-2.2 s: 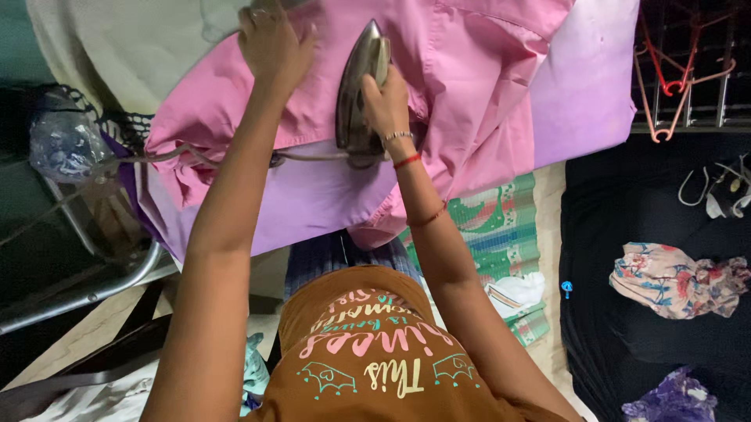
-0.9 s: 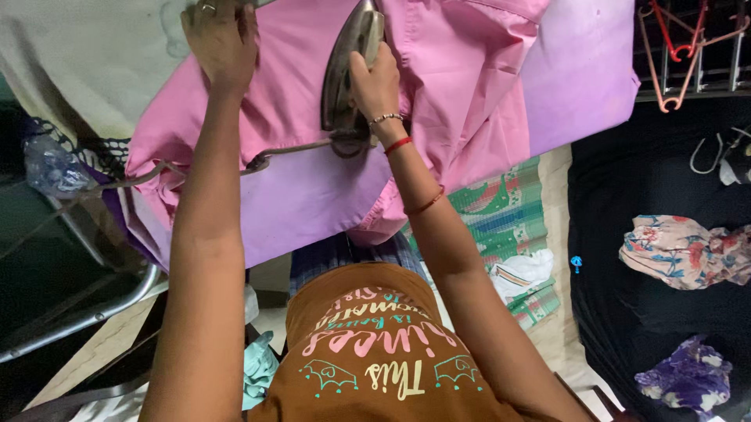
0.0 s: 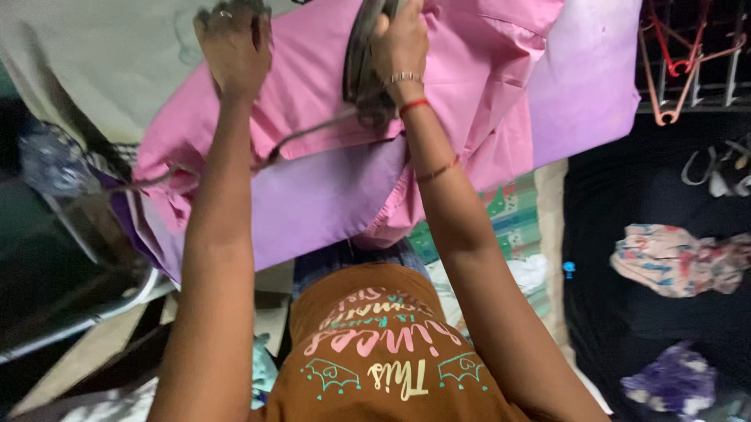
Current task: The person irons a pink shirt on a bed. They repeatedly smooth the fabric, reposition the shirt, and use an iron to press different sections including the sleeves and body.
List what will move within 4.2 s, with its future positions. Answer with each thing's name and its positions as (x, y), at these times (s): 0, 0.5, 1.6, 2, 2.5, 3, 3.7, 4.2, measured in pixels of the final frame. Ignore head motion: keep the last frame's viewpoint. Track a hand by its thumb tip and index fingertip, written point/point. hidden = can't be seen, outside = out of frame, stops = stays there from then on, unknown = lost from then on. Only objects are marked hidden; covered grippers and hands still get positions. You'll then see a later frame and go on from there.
metal clothes iron: (372, 53) (364, 83) (351, 83) (344, 79) (357, 46) (359, 60) (367, 65) (363, 33)
pink shirt: (428, 94) hidden (420, 64) (443, 62) (449, 100) (442, 105) (442, 113) (442, 113)
right hand: (383, 16)/(403, 8) (367, 76)/(392, 46) (352, 79)/(370, 50) (344, 72)/(360, 46) (357, 14)/outside (359, 34)/(374, 12) (371, 51)/(394, 32) (370, 4)/outside

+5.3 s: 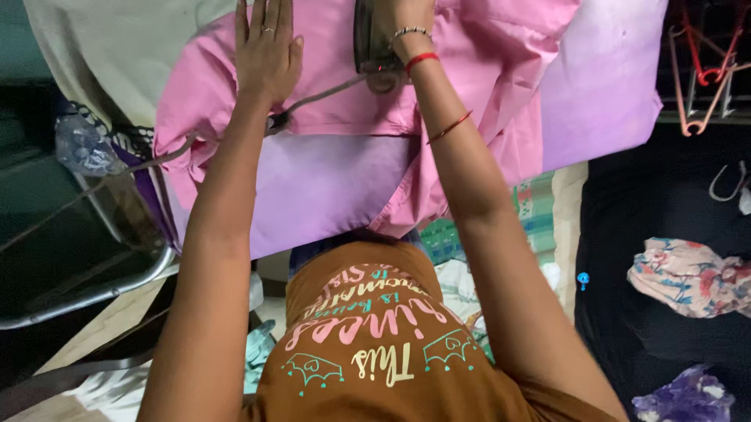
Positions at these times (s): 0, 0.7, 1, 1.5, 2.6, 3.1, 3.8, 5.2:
metal clothes iron: (379, 30) (378, 55) (351, 93) (360, 108) (417, 28) (378, 67) (393, 86) (361, 43)
pink shirt: (452, 82) (452, 82) (452, 82) (452, 82) (479, 100) (483, 71) (488, 57) (483, 70)
left hand: (300, 43)/outside (296, 48)/(283, 0) (291, 47)/(278, 1) (290, 42)/outside (265, 72)/(238, 77) (245, 39)/(245, 47) (233, 39)/(233, 41) (258, 55)/(246, 57)
right hand: outside/(388, 3) (381, 37)/(407, 17) (356, 88)/(374, 67) (361, 104)/(386, 87) (412, 17)/outside (398, 72)/(389, 51) (407, 87)/(395, 75) (366, 32)/(365, 5)

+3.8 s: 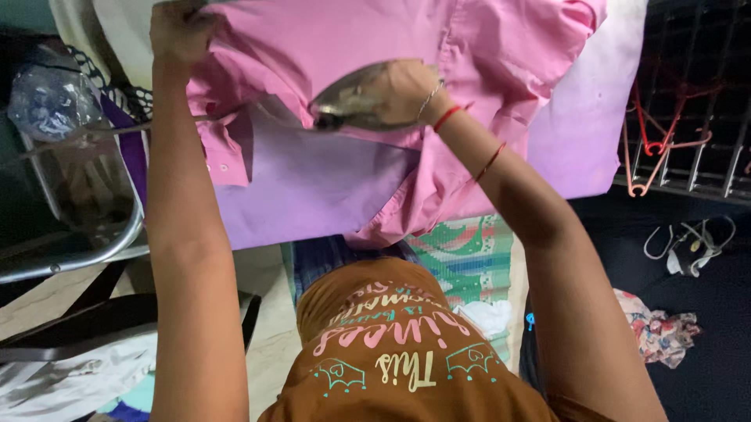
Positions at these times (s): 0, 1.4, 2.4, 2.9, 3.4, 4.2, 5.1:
metal clothes iron: (366, 98) (342, 54) (365, 46) (389, 8) outside outside hidden
pink shirt: (452, 88) (447, 100) (462, 90) (456, 88) (456, 88) (490, 87) (470, 111)
left hand: (214, 23)/(213, 24) (238, 43)/(225, 42) (257, 60)/(214, 25) (291, 95)/(287, 84) (196, 1)/(152, 3) (327, 105)/(309, 89) (414, 191)/(401, 168)
right hand: (378, 102)/(369, 89) (347, 45)/(350, 21) (371, 35)/(376, 16) outside unknown

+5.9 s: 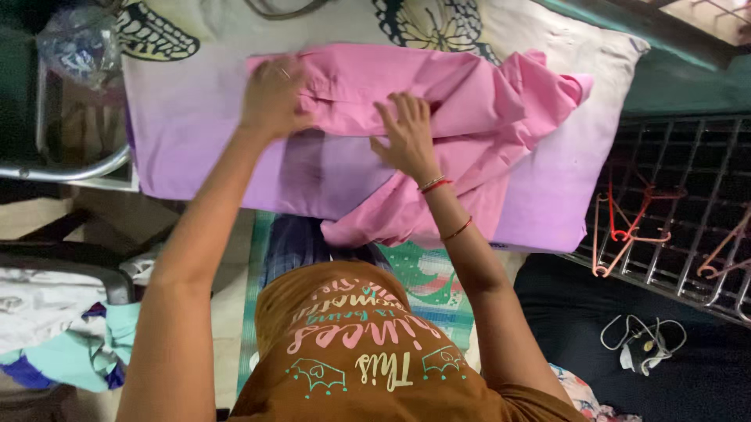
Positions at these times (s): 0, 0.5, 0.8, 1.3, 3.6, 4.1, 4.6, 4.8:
metal clothes iron: hidden hidden hidden hidden outside (375, 89) (345, 70) (344, 83)
pink shirt: (452, 129) (455, 135) (459, 132) (476, 142) (455, 106) (455, 106) (456, 115) (451, 106)
left hand: (306, 113)/(299, 74) (296, 120)/(299, 105) (290, 119)/(288, 95) (290, 70)/(275, 44) (214, 7)/outside (301, 45)/(286, 26) (254, 26)/(248, 22) (253, 21)/(250, 18)
right hand: (379, 134)/(384, 102) (390, 138)/(388, 115) (424, 141)/(428, 127) (428, 84)/(431, 60) outside (384, 81)/(383, 62) (354, 67)/(350, 45) (355, 85)/(353, 71)

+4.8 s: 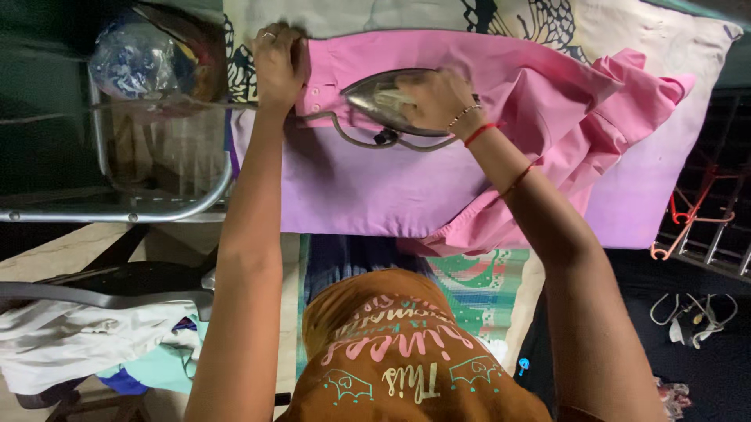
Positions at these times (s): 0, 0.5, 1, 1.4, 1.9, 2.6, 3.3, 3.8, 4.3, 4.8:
metal clothes iron: (393, 100) (411, 109) (429, 78) (447, 87) (379, 78) outside outside outside outside hidden
pink shirt: (516, 123) (508, 118) (516, 108) (519, 115) (509, 119) (526, 107) (526, 107) (534, 132) (554, 145) (430, 155)
left hand: (300, 43)/(297, 41) (291, 43)/(287, 38) (362, 29)/(357, 7) (298, 52)/(285, 38) (299, 79)/(285, 87) outside (414, 79)/(409, 36) (508, 87)/(504, 39) (440, 105)/(416, 113) (194, 183)/(187, 190)
right hand: (406, 102)/(403, 87) (420, 108)/(421, 91) (436, 68)/(450, 46) (453, 74)/(468, 54) (392, 71)/(390, 52) outside outside (594, 91)/(614, 74) (615, 103)/(650, 76) (531, 68)/(557, 32)

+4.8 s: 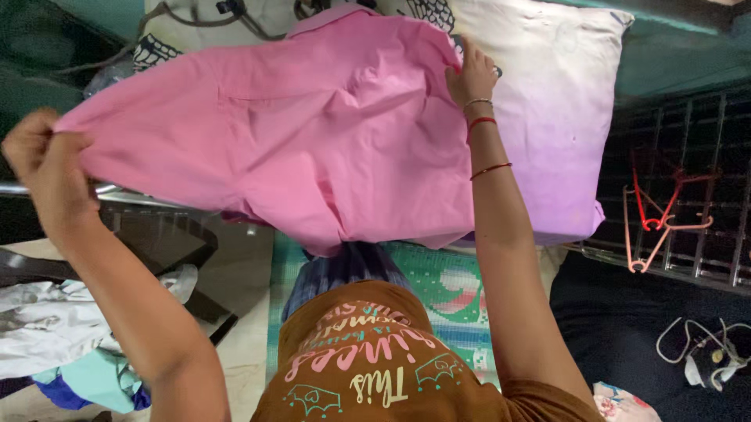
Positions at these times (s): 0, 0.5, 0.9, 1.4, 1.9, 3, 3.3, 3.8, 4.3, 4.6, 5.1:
pink shirt: (317, 129) (342, 136) (352, 149) (342, 157) (340, 117) (352, 155) (350, 167) (347, 182) (345, 185) (332, 187) (348, 167)
left hand: (92, 154)/(83, 158) (244, 123)/(207, 119) (204, 132)/(192, 130) (293, 97)/(273, 76) unknown
right hand: (452, 71)/(469, 37) (493, 82)/(492, 81) (551, 113)/(545, 114) (476, 116)/(486, 106) (500, 47)/(503, 47) (470, 213)/(495, 219) (467, 206)/(473, 215) (492, 204)/(465, 203) (489, 231)/(491, 240) (498, 143)/(526, 136) (508, 118)/(519, 108)

